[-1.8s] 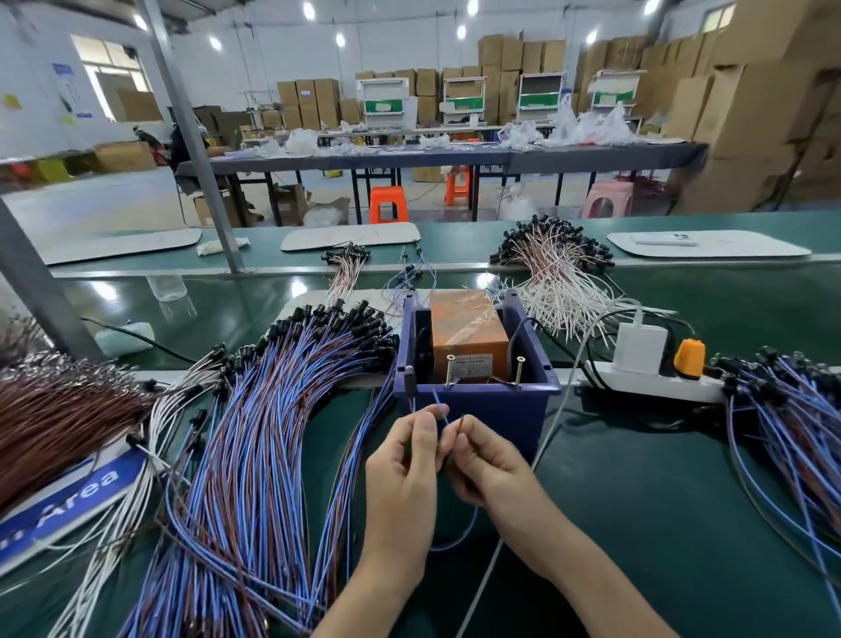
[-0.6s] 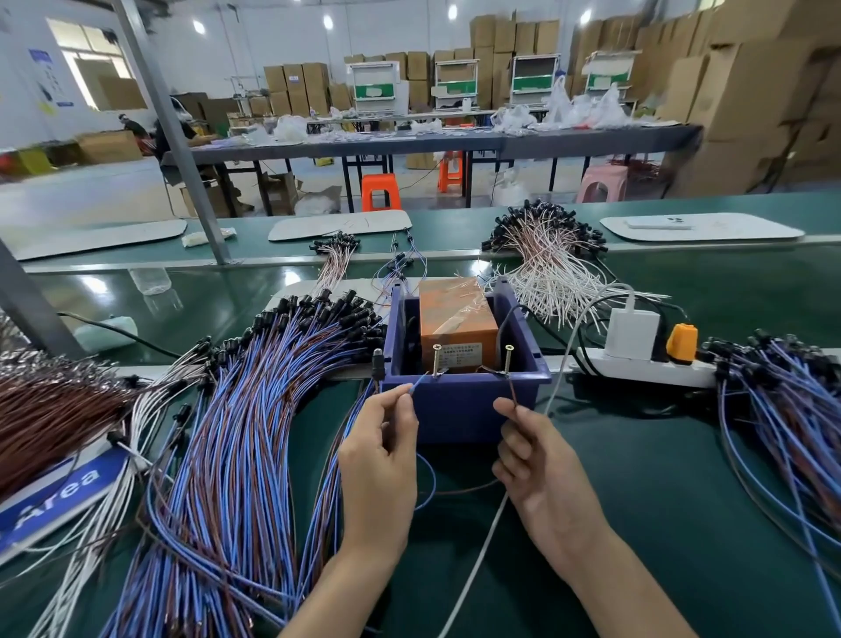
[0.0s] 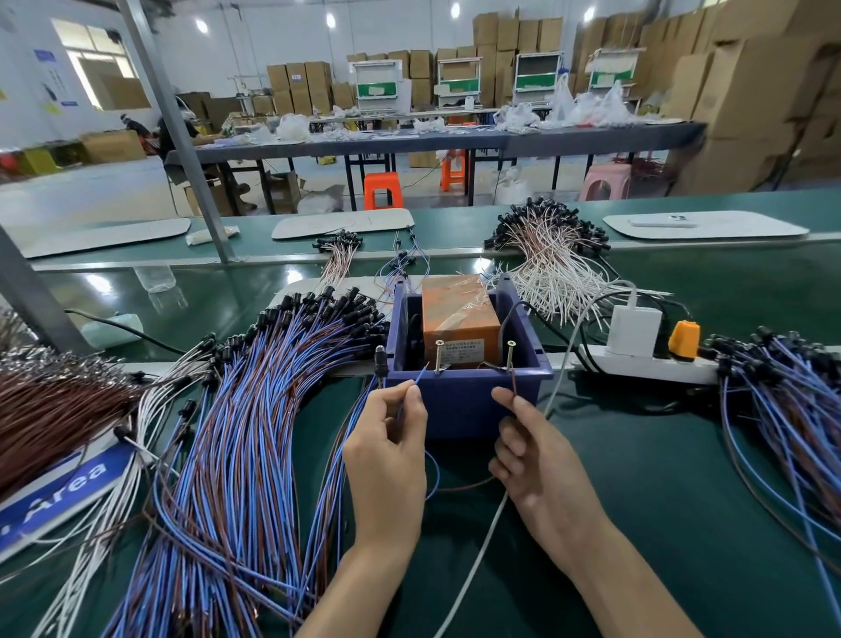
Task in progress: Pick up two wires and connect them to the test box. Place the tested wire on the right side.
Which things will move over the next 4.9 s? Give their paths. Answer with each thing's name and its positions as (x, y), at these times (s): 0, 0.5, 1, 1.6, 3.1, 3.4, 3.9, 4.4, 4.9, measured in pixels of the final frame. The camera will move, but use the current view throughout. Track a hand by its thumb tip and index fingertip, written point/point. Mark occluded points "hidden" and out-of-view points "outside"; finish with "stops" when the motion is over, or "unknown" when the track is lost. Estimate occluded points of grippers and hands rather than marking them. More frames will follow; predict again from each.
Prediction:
blue and brown lamp wire: (431, 492) (431, 492) (434, 495) (436, 496) (435, 496) (458, 521) (483, 504) (595, 447) outside
left hand: (413, 390)/(420, 391) (414, 391)/(417, 399) (421, 392)/(422, 401) (424, 393)/(425, 403) (404, 382)/(412, 392) (430, 402)/(441, 404) (431, 416)/(453, 398) (470, 422)/(489, 405) (793, 297)/outside
right hand: (511, 398)/(486, 391) (508, 404)/(486, 394) (506, 403)/(483, 394) (505, 402)/(481, 396) (505, 404)/(481, 397) (472, 416)/(448, 411) (524, 398)/(491, 397) (758, 446)/(740, 439) outside

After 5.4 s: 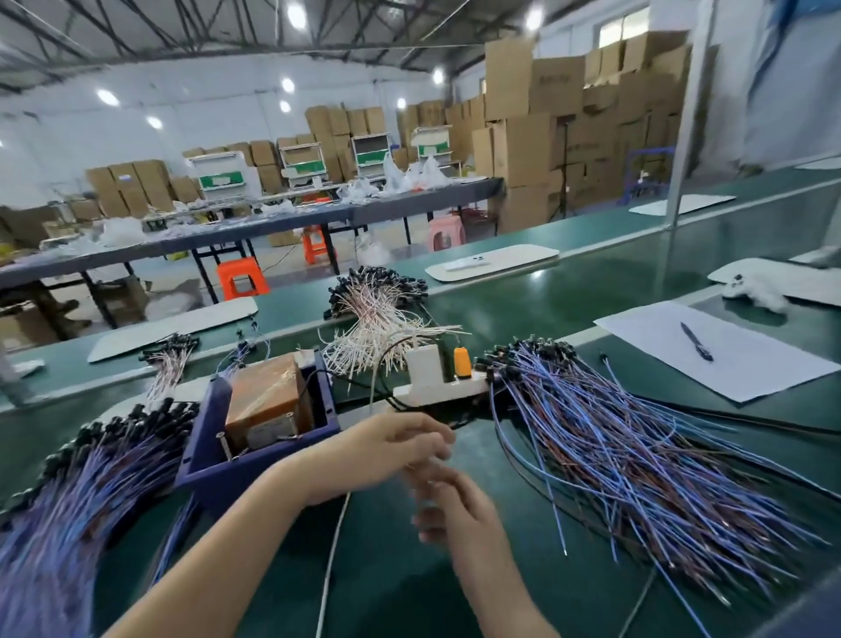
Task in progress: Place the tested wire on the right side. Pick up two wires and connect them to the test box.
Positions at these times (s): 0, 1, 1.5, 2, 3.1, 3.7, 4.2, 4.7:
blue and brown lamp wire: hidden hidden hidden (89, 443) (242, 599) (239, 613) (212, 604) (229, 562)
left hand: (442, 438)/(456, 443) (94, 474)/(84, 478) unknown
right hand: (436, 485)/(414, 480) (259, 536)/(247, 541) (272, 529)/(243, 539) (174, 456)/(153, 418) (264, 525)/(251, 517) (249, 536)/(236, 519) (307, 481)/(283, 481) (311, 482)/(290, 505)

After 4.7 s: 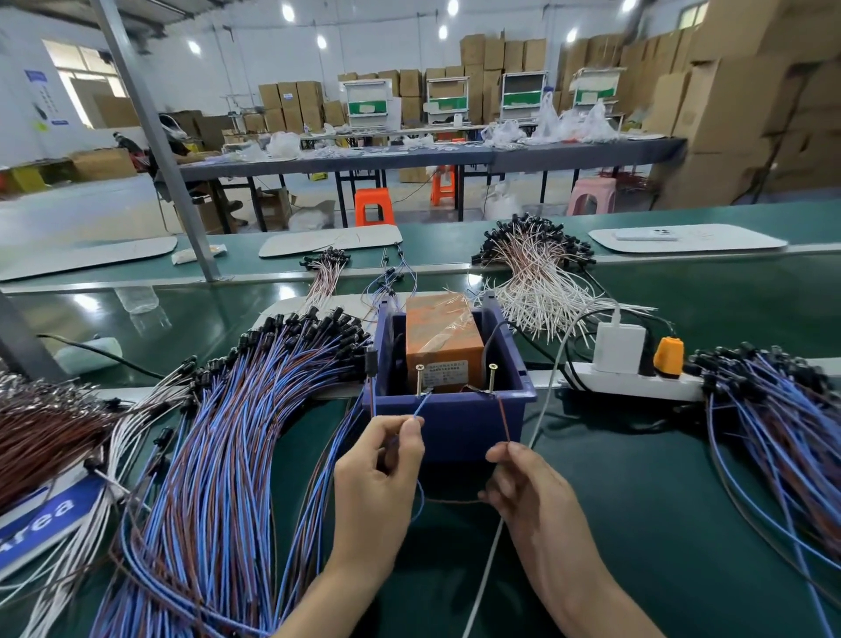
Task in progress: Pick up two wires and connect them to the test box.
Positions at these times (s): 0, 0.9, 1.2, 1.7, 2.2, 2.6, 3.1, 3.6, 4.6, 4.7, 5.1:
left hand: (412, 419)/(423, 431) (405, 424)/(409, 447) (406, 424)/(412, 449) (406, 422)/(411, 444) (407, 421)/(412, 445) (408, 423)/(413, 447) (407, 422)/(413, 446) (414, 425)/(418, 448) (405, 417)/(411, 445) stops
right hand: (510, 448)/(481, 463) (507, 444)/(480, 455) (503, 443)/(477, 451) (505, 444)/(475, 451) (503, 446)/(474, 453) (502, 444)/(470, 447) (505, 443)/(472, 440) (501, 441)/(468, 439) (506, 440)/(473, 435) (506, 441)/(475, 436) (514, 444)/(482, 445)

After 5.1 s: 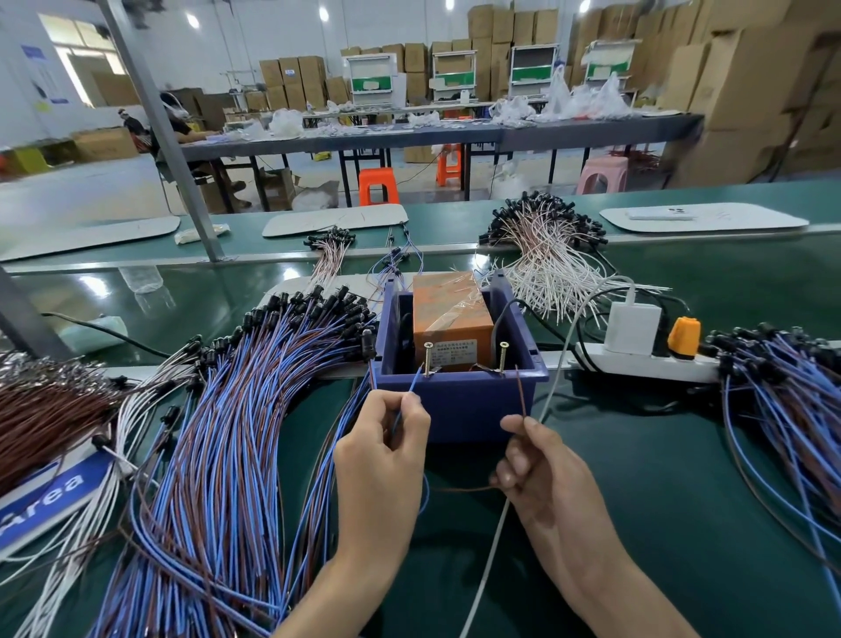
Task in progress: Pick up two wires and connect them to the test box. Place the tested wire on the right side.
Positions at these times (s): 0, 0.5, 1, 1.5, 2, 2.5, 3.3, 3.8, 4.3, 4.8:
blue and brown lamp wire: (427, 491) (426, 493) (426, 493) (429, 494) (503, 512) (588, 544) outside hidden hidden hidden
left hand: (413, 395)/(420, 423) (418, 395)/(421, 423) (421, 395)/(428, 420) (399, 400)/(415, 412) (525, 452)/(546, 445) (572, 465)/(597, 424) (769, 325)/(835, 323) outside (585, 482)/(598, 472) (301, 365)/(302, 375)
right hand: (525, 424)/(492, 425) (514, 423)/(479, 418) (511, 423)/(478, 417) (524, 426)/(485, 424) (527, 451)/(487, 432) (657, 471)/(625, 468) outside outside (574, 472)/(556, 481) (451, 466)/(434, 483)

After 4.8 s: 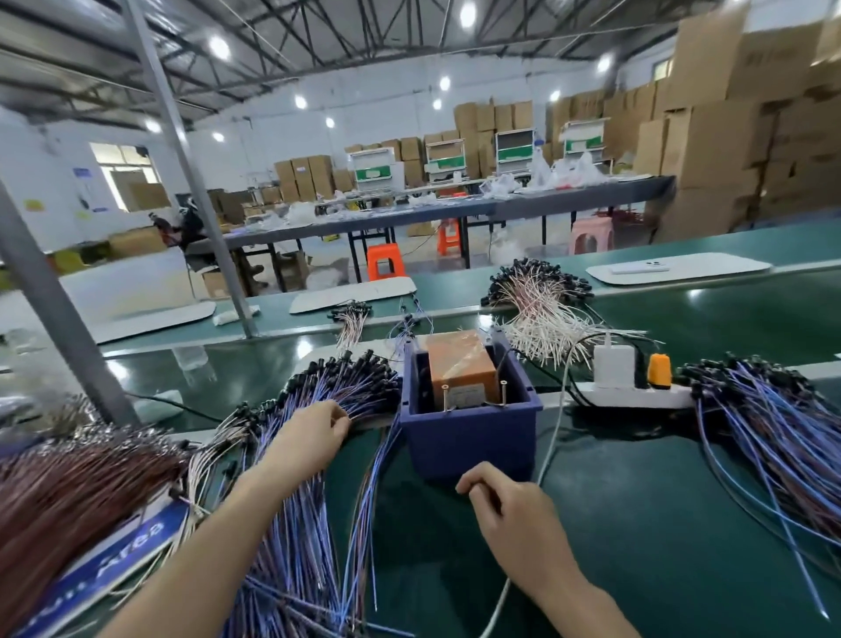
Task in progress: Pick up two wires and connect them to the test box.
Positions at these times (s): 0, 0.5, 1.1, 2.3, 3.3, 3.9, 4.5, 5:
blue and brown lamp wire: hidden hidden (350, 252) (471, 539) (457, 535) (459, 500) stops
left hand: (343, 415)/(343, 424) (341, 402)/(338, 406) (323, 246)/(361, 247) (435, 464)/(448, 458) (433, 444)/(444, 443) (447, 438)/(439, 464) (447, 442)/(440, 469) (445, 438)/(439, 461)
right hand: (471, 487)/(459, 500) (485, 478)/(470, 490) (473, 427)/(431, 418) (481, 465)/(471, 464) (519, 449)/(512, 461) (515, 453)/(514, 474) (517, 449)/(516, 466) (514, 444)/(511, 460)

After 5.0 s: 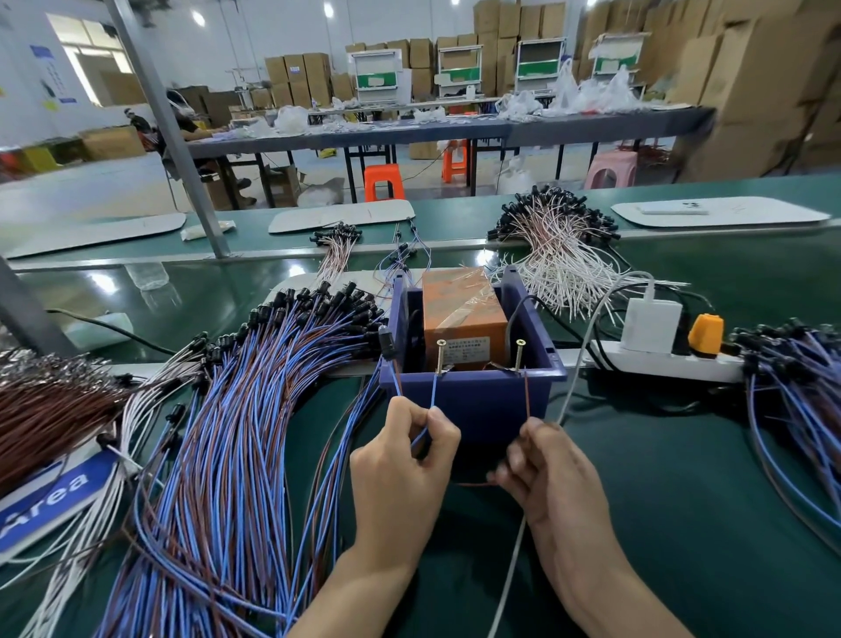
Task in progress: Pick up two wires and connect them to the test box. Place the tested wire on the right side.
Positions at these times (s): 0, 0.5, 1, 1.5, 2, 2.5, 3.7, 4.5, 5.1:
blue and brown lamp wire: (453, 483) (455, 486) (455, 486) (455, 487) (460, 493) (478, 492) outside outside hidden
left hand: (435, 408)/(425, 437) (440, 408)/(430, 434) (440, 406)/(433, 433) (444, 409)/(436, 433) (450, 416)/(444, 436) (489, 433)/(488, 426) outside outside (749, 437)/(762, 455)
right hand: (523, 418)/(520, 442) (518, 420)/(516, 440) (517, 421)/(513, 439) (516, 420)/(512, 437) (515, 426)/(509, 445) (494, 437)/(466, 444) (780, 423)/(736, 351) outside (655, 472)/(641, 460)

